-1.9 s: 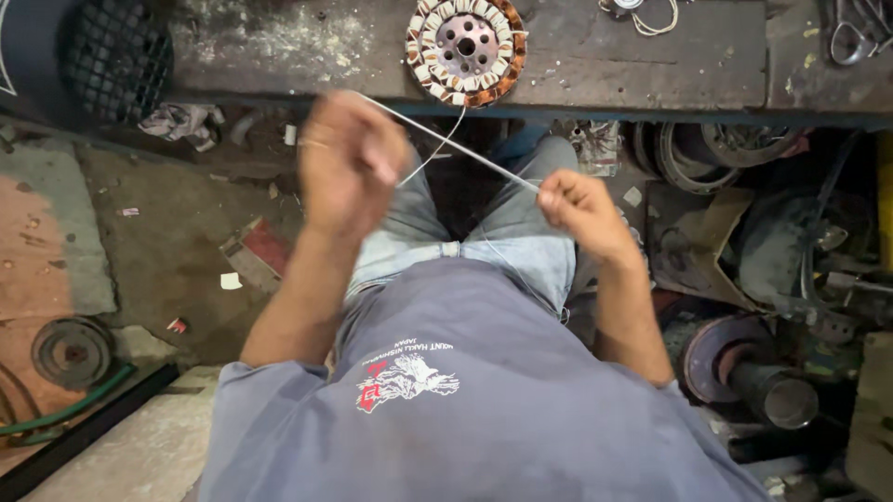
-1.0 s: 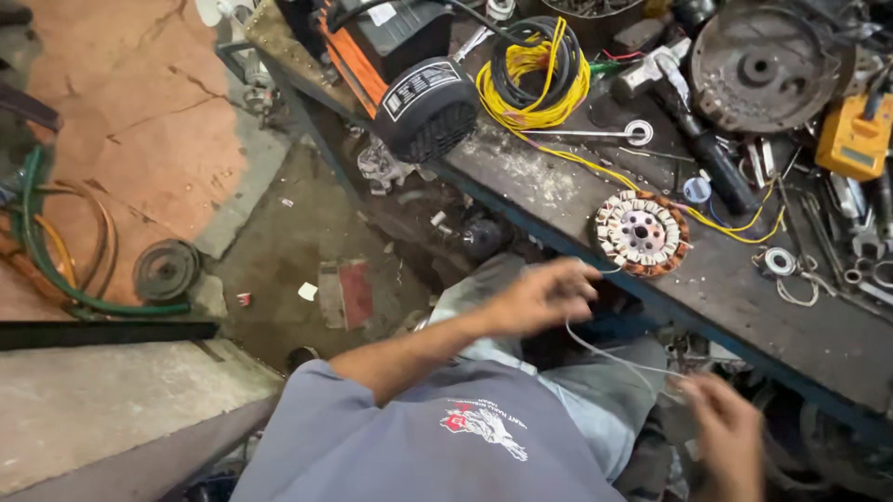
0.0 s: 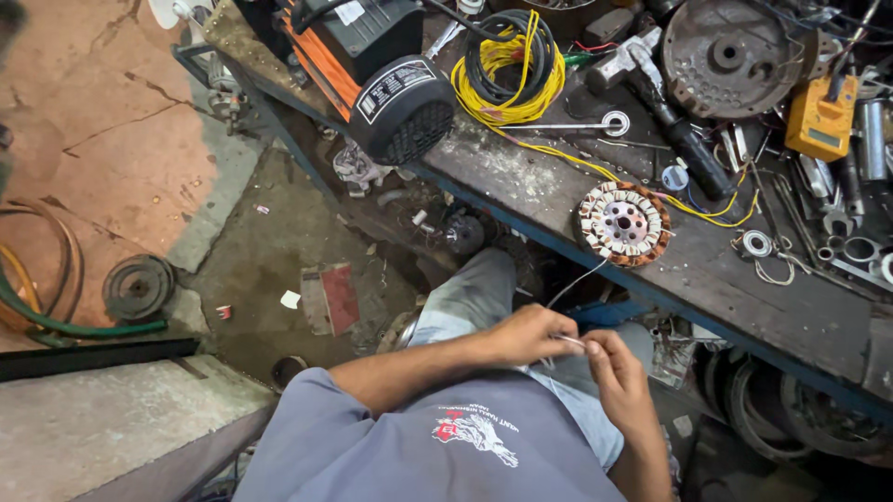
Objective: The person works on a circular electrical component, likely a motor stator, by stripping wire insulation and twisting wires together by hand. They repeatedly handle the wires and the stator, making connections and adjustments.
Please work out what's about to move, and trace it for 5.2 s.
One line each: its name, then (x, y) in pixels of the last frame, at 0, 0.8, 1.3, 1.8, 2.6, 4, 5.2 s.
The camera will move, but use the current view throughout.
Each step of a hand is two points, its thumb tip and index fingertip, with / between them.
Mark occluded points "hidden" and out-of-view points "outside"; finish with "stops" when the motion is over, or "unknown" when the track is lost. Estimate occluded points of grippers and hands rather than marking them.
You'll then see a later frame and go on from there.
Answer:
white binding string: (565, 339) (650, 357) (643, 338) (606, 318) (620, 297) (596, 246) (538, 262)
thin copper wire needle: hidden (676, 351) (671, 335) (679, 308) hidden hidden (591, 251)
left hand: (580, 350)/(573, 341) (573, 317)/(581, 280) (601, 299)/(601, 304) (561, 289)/(557, 288) (587, 265)/(584, 266) (599, 259)/(596, 252) (594, 300)/(588, 298)
right hand: (596, 346)/(587, 351) (649, 324)/(657, 321) (648, 302)/(657, 304) (681, 269)/(685, 268) (663, 232)/(667, 231) (599, 236)/(613, 229) (584, 270)/(589, 262)

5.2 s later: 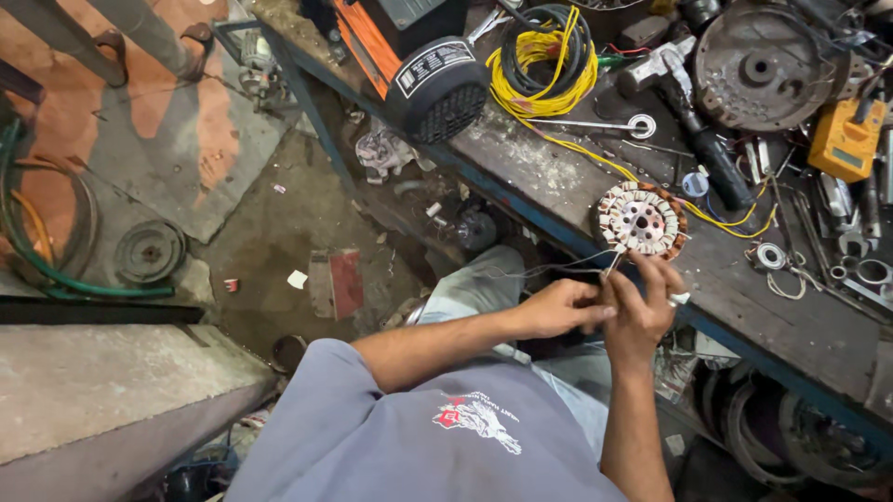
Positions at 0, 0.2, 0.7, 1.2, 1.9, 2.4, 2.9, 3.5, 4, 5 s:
white binding string: (558, 269) (592, 259) (609, 258) (565, 269) (680, 378) (663, 311) (716, 371) (707, 437) (695, 423) (658, 435)
round copper-wound motor stator: (642, 222) (642, 222) (642, 222) (642, 222) (642, 222) (642, 222) (642, 222) (682, 244) (693, 233) (727, 246)
thin copper wire needle: (614, 264) (610, 270) (612, 252) (640, 174) hidden hidden hidden hidden hidden hidden
left hand: (611, 312)/(604, 311) (582, 285)/(579, 295) (608, 274)/(601, 277) (637, 190)/(646, 195) (843, 284)/outside unknown
right hand: (605, 281)/(612, 274) (597, 287)/(602, 282) (593, 288)/(596, 281) (635, 314)/(634, 308) (713, 435)/(705, 432) (656, 371)/(668, 358) (806, 500)/outside outside outside outside

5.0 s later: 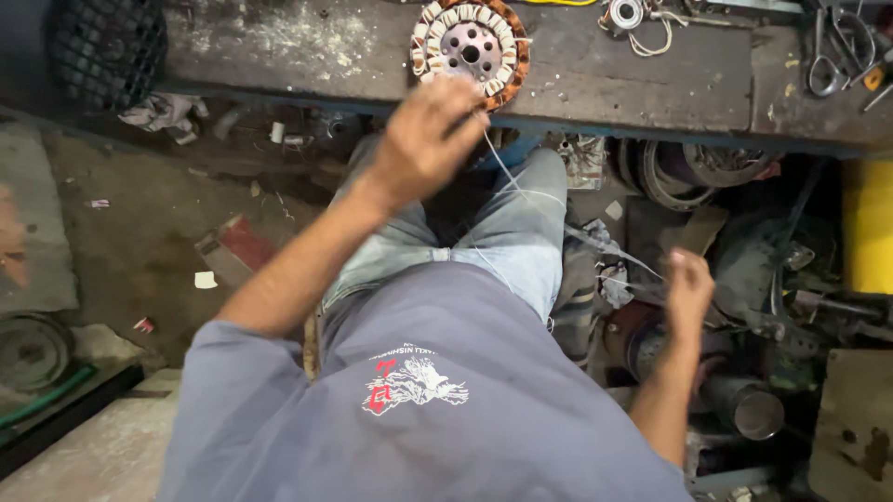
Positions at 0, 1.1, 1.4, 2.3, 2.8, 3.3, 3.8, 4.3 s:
white binding string: (579, 234) (521, 169) (493, 144) (515, 155) (508, 152) (441, 113) (443, 119) (448, 116)
thin copper wire needle: hidden (483, 147) (434, 126) (562, 101) (549, 74) (522, 52) (508, 48) (503, 52)
left hand: (474, 129)/(482, 116) (502, 172)/(501, 164) (457, 130)/(447, 139) (473, 129)/(486, 136) (457, 112)/(467, 126) (355, 61)/(358, 77) (363, 50)/(352, 61) (395, 27)/(377, 40)
right hand: (678, 250)/(668, 252) (553, 174)/(553, 174) (562, 179)/(555, 167) (502, 88)/(513, 81) (523, 48)/(529, 43) (503, 25)/(505, 17) (503, 21)/(493, 10) (486, 38)/(483, 33)

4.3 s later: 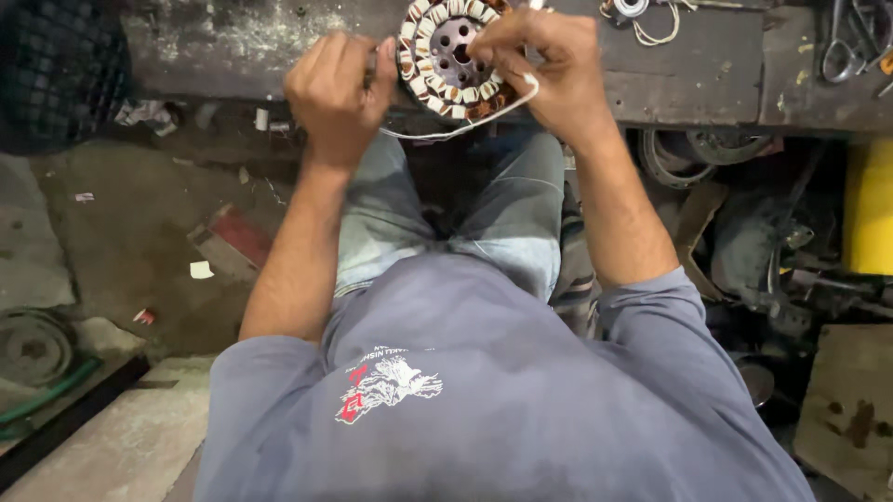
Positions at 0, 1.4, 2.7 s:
white binding string: (449, 134) (453, 132) (462, 147)
thin copper wire needle: (508, 64) (501, 92) (519, 98)

